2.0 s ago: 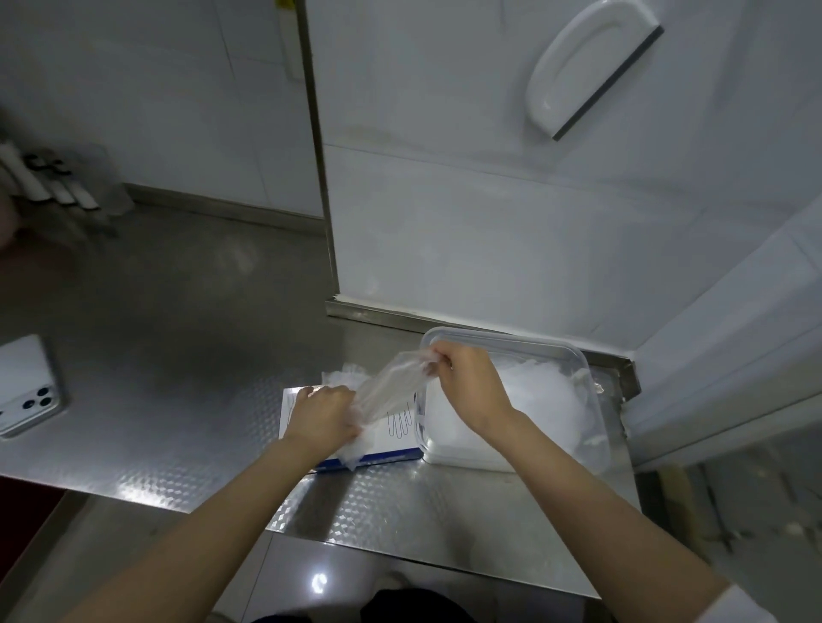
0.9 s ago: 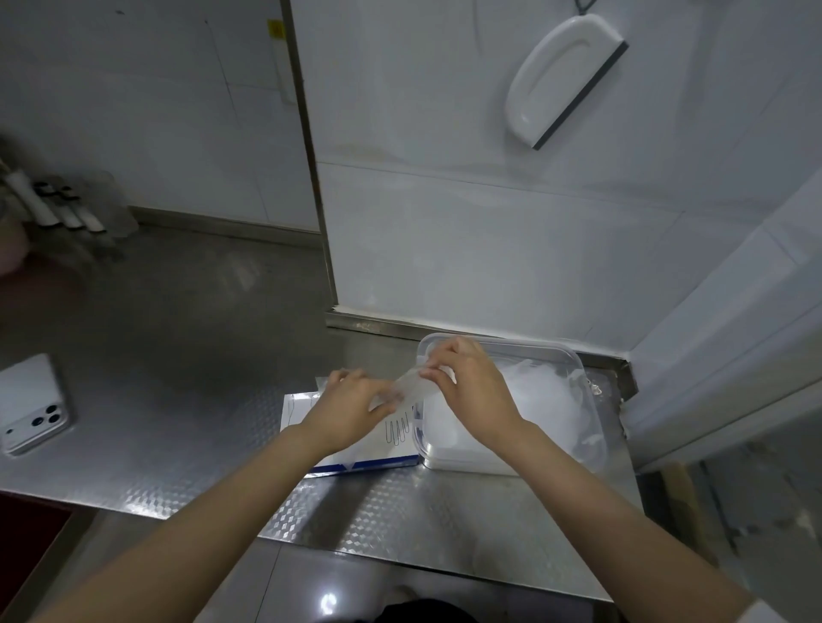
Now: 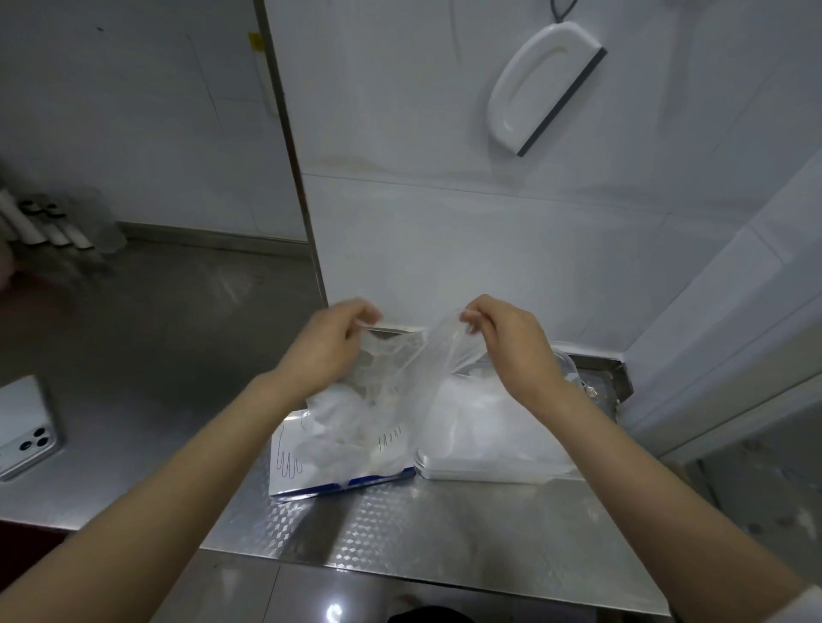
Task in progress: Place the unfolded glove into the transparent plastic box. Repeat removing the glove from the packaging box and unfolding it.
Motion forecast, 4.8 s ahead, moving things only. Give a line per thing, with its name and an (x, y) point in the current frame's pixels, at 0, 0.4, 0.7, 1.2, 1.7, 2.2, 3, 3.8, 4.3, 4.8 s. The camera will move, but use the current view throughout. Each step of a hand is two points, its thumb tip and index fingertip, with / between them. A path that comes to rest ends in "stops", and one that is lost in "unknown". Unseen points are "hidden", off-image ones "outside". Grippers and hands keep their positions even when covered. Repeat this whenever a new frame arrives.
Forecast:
clear disposable glove: (408, 372) (426, 362) (450, 367) (448, 374) (505, 334) (490, 374) (481, 409) (487, 418) hidden hidden
left hand: (361, 330)/(382, 315) (447, 330)/(446, 333) (449, 322)/(451, 326) (437, 343)/(423, 292) (479, 274)/(483, 272) (446, 405)/(450, 407) (462, 414)/(469, 384) (452, 411)/(461, 387) (363, 413)/(369, 378) (352, 449)/(355, 415)
right hand: (472, 311)/(463, 323) (461, 315)/(489, 276) (454, 348)/(435, 341) (486, 328)/(496, 343) (551, 291)/(552, 284) (511, 421)/(497, 419) (486, 413)/(478, 382) (506, 421)/(499, 399) (375, 403)/(400, 363) (421, 347)/(424, 361)

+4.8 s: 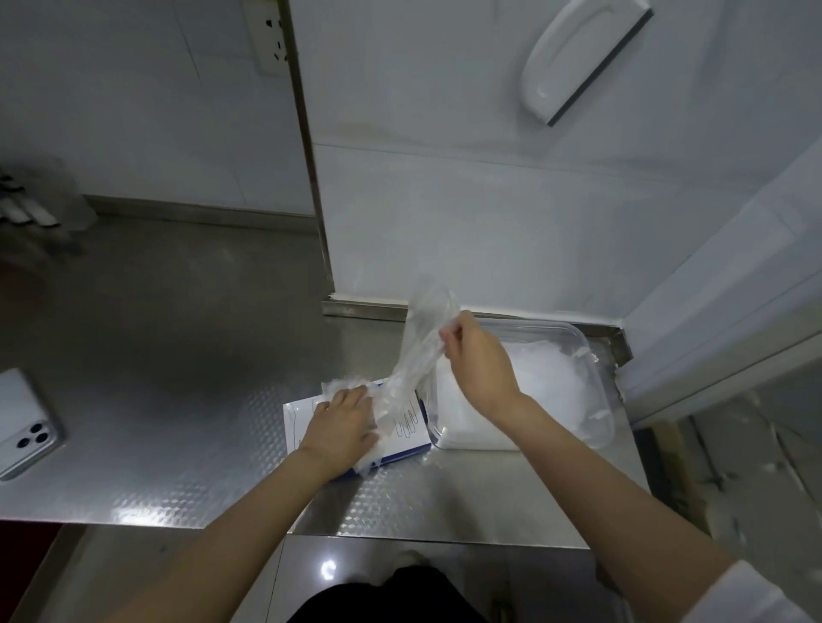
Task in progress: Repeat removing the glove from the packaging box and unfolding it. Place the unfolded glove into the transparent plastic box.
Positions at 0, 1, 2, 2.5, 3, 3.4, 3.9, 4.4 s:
white and blue glove packaging box: (366, 434) (348, 435) stops
clear disposable glove: (417, 347) (422, 406) (515, 334) (542, 331) (508, 372) (501, 387) (495, 391) (495, 393)
left hand: (374, 426)/(373, 392) (394, 368)/(384, 383) (503, 289)/(487, 288) (497, 349)/(499, 352) (451, 372)/(468, 377) (488, 406)/(485, 370) (453, 428)/(474, 377) (464, 362)/(480, 340)
right hand: (445, 325)/(448, 338) (460, 348)/(467, 358) (540, 313)/(540, 291) (563, 358)/(549, 345) (518, 421)/(502, 394) (507, 403)/(489, 372) (517, 411)/(500, 371) (499, 364)/(487, 356)

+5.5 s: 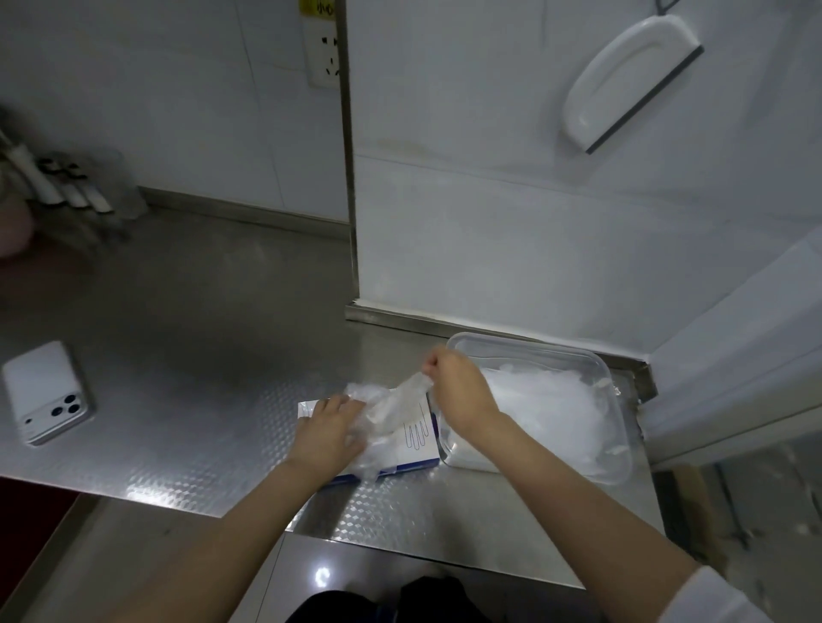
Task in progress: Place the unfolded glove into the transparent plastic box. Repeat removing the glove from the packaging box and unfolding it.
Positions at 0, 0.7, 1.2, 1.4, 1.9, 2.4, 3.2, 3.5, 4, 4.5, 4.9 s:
clear disposable glove: (398, 399) (440, 373) (475, 381) (496, 382) (536, 363) (541, 352) (513, 408) (507, 415) (509, 413) hidden hidden
left hand: (361, 432)/(365, 397) (433, 356)/(444, 362) (443, 341)/(433, 368) (452, 347)/(429, 320) (513, 317)/(524, 317) (495, 378)/(490, 377) (493, 412)/(503, 383) (472, 437)/(491, 392) (484, 419)/(478, 399) (361, 399)/(360, 364) (358, 424)/(347, 389)
right hand: (442, 371)/(427, 369) (486, 336)/(485, 339) (510, 348)/(520, 357) (527, 349)/(538, 355) (563, 340)/(576, 329) (565, 406)/(547, 392) (518, 417)/(505, 384) (522, 435)/(514, 388) (534, 407)/(525, 392) (411, 409)/(394, 375) (388, 409)/(383, 397)

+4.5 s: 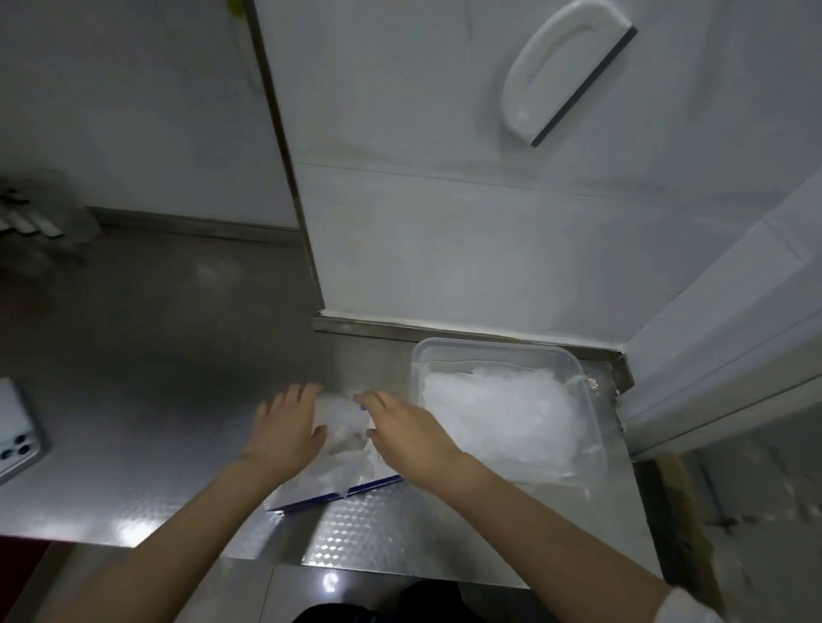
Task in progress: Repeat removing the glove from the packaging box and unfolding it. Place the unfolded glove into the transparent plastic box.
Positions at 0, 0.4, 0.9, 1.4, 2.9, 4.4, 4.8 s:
white and blue glove packaging box: (337, 462) (329, 461) (331, 461) (320, 459) (341, 447) stops
clear disposable glove: hidden (327, 431) (338, 417) (338, 426) (424, 346) (497, 389) (491, 404)
left hand: (323, 417)/(321, 380) (323, 443)/(311, 406) (319, 441)/(311, 408) (339, 414)/(334, 401) (429, 317)/(428, 327) (441, 394)/(445, 403) (469, 393)/(483, 374)
right hand: (373, 425)/(355, 390) (351, 426)/(347, 413) (367, 392)/(371, 399) (346, 415)/(341, 400) (425, 365)/(426, 334) (482, 434)/(470, 414) (486, 404)/(482, 383)

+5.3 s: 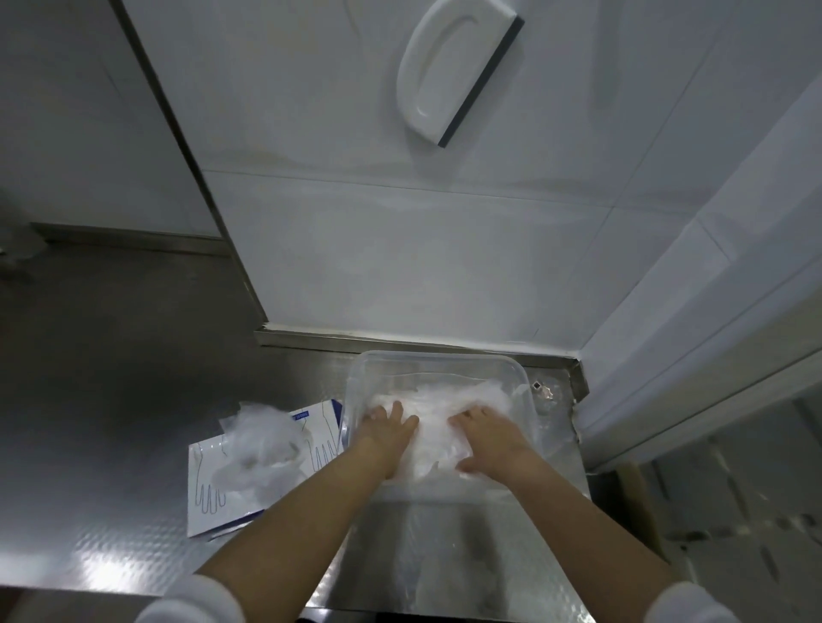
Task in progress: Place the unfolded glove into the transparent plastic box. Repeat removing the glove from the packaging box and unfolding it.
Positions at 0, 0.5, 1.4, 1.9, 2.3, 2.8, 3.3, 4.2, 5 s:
white and blue glove packaging box: (263, 470) (263, 470) (258, 473) (261, 471) (253, 488) (247, 490) (263, 495) (251, 503) (263, 503)
clear disposable glove: hidden hidden (262, 445) (259, 443) (256, 451) (258, 443) (263, 457) (255, 455) (260, 472)
left hand: (383, 458)/(413, 409) (353, 394)/(383, 360) (252, 493)/(260, 452) (250, 487)/(259, 447) (246, 472)/(246, 445) (253, 461)/(250, 465) (270, 479)/(264, 469) (273, 477)/(276, 478) (273, 491)/(251, 506)
right hand: (455, 461)/(450, 411) (412, 409)/(398, 391) (288, 472)/(280, 460) (291, 444)/(289, 443) (253, 483)/(266, 457) (249, 472)/(259, 452) (290, 461)/(278, 461) (268, 464)/(277, 465) (274, 458)/(284, 460)

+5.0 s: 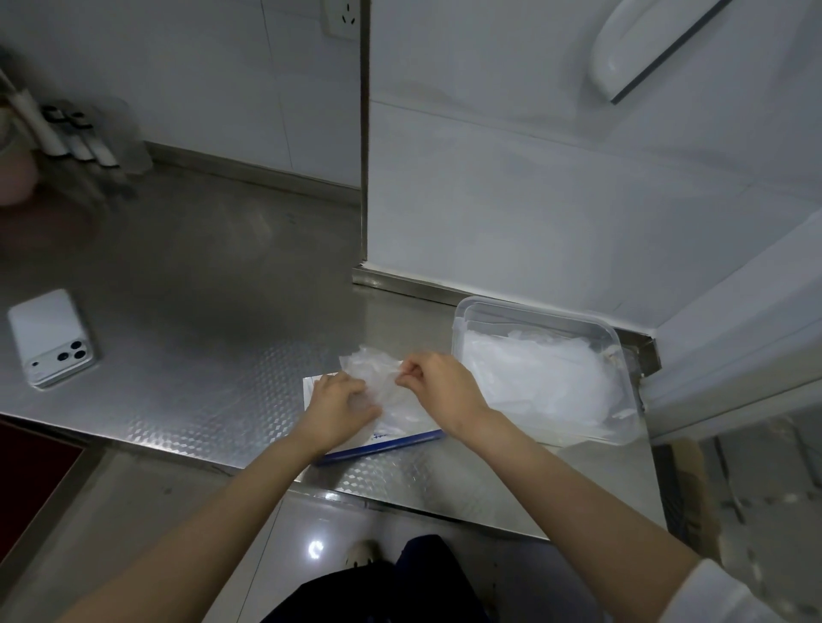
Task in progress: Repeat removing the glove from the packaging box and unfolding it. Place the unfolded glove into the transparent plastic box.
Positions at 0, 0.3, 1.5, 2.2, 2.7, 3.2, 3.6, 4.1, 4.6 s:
clear disposable glove: (383, 383) (383, 381) (406, 397) (456, 363) (484, 342) (525, 328) (549, 312) (532, 337) (535, 364)
left hand: (379, 405)/(364, 413) (373, 405)/(350, 415) (397, 394)/(387, 401) (394, 368)/(393, 320) (493, 292)/(493, 298) (457, 287)/(447, 276) (535, 252)/(532, 253) (496, 362)/(496, 362) (522, 351)/(529, 340)
right hand: (397, 372)/(402, 376) (409, 363)/(411, 376) (421, 362)/(411, 359) (505, 270)/(491, 278) (518, 289)/(530, 269) (553, 296)/(558, 304) (576, 290)/(585, 280) (569, 375)/(549, 373) (551, 348)/(538, 338)

